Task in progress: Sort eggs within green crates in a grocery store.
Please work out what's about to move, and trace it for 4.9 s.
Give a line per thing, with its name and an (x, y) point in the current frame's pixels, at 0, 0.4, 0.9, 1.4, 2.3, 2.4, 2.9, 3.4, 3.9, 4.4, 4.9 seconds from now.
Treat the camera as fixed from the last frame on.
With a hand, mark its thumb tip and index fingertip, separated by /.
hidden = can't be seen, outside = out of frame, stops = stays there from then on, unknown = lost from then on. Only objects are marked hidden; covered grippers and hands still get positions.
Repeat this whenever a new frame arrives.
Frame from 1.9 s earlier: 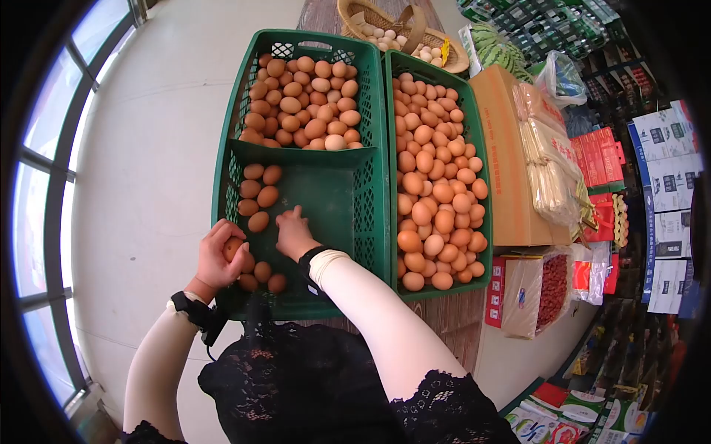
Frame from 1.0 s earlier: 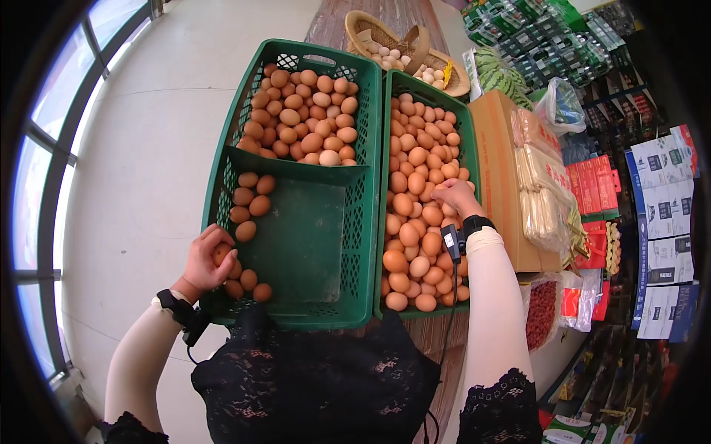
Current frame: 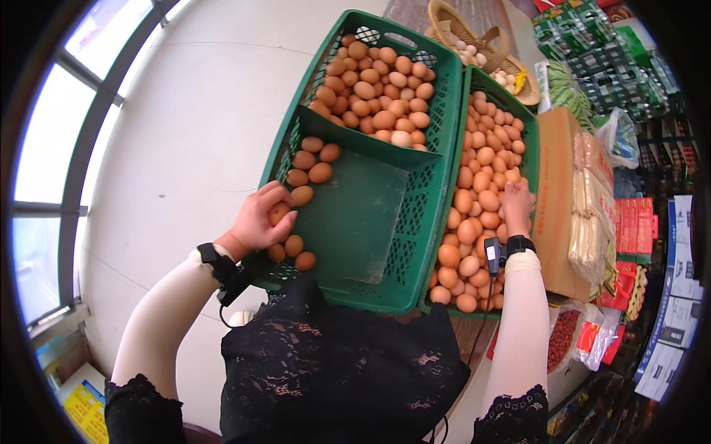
brown egg: (304, 261) (304, 261) (304, 261) (304, 261) (304, 261) (304, 261) (304, 261) (304, 261) (324, 257) hidden hidden
brown egg: (293, 245) (293, 245) hidden hidden (499, 255) (499, 255) (470, 257) hidden hidden hidden hidden
brown egg: (277, 253) (277, 253) (276, 253) (275, 254) (492, 276) (491, 276) hidden hidden hidden hidden hidden
brown egg: (284, 239) (281, 243) (277, 247) (355, 256) (512, 267) (511, 267) hidden hidden hidden hidden hidden
brown egg: (320, 172) (320, 172) (320, 172) (320, 172) (320, 172) (320, 172) (320, 172) (320, 172) (320, 172) (321, 168) (306, 194)
brown egg: (297, 178) (297, 178) (297, 178) (297, 178) (297, 178) (297, 178) (297, 178) (297, 178) (297, 178) (297, 178) (295, 216)
right hand: (508, 181)/(517, 184) (278, 246)/(285, 226) (268, 247)/(265, 231) (281, 256)/(273, 241) (494, 262)/(500, 245) (495, 262)/(501, 245) (464, 270)/(481, 247) (418, 221)/(415, 204) (324, 269)/(330, 263) (307, 187)/(311, 173) (303, 225)/(301, 207)

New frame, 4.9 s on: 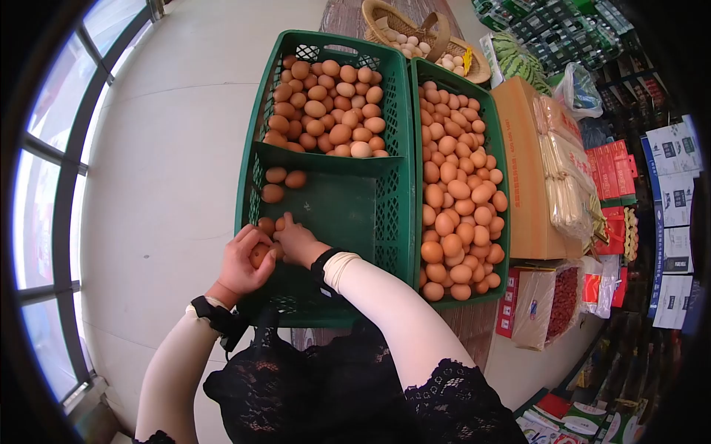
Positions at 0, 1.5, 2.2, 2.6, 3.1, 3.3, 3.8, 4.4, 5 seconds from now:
brown egg: (281, 224) (495, 238) hidden hidden hidden hidden hidden hidden hidden
brown egg: (276, 249) (495, 257) hidden hidden hidden hidden hidden hidden hidden
brown egg: (272, 193) (272, 193) (272, 193) (272, 193) (269, 205) (278, 202) (475, 263) hidden hidden
brown egg: (276, 174) (276, 174) (276, 174) (273, 174) (273, 184) (301, 198) (386, 242) (481, 290) (462, 275)
brown egg: (295, 179) (295, 179) (295, 179) hidden hidden hidden hidden (500, 288) (480, 275)
right hand: (285, 255)/(279, 238) (492, 245)/(501, 242) (408, 182)/(404, 157) (273, 196)/(270, 175) (277, 214)/(266, 191) (277, 218)/(279, 191) (467, 271)/(480, 249) (472, 297)/(489, 282) (474, 278)/(485, 265)

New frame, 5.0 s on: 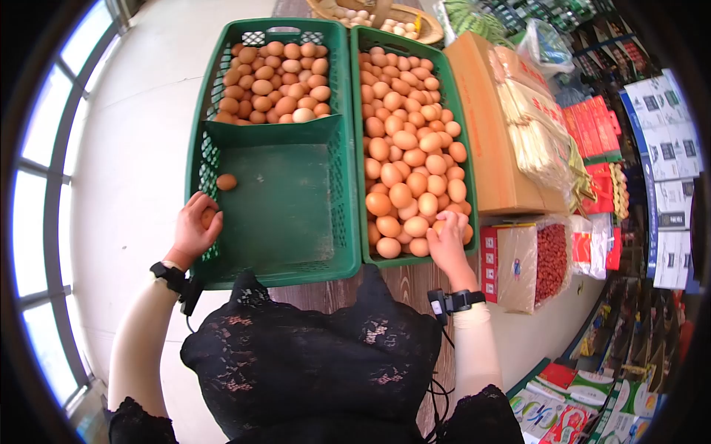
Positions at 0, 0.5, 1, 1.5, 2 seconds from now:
brown egg: (227, 182) (227, 182) (306, 132) (386, 95) hidden
right hand: (431, 229)/(441, 214) (255, 163)/(263, 150) (221, 191)/(223, 177) (378, 90)/(394, 88) (359, 128)/(379, 98)

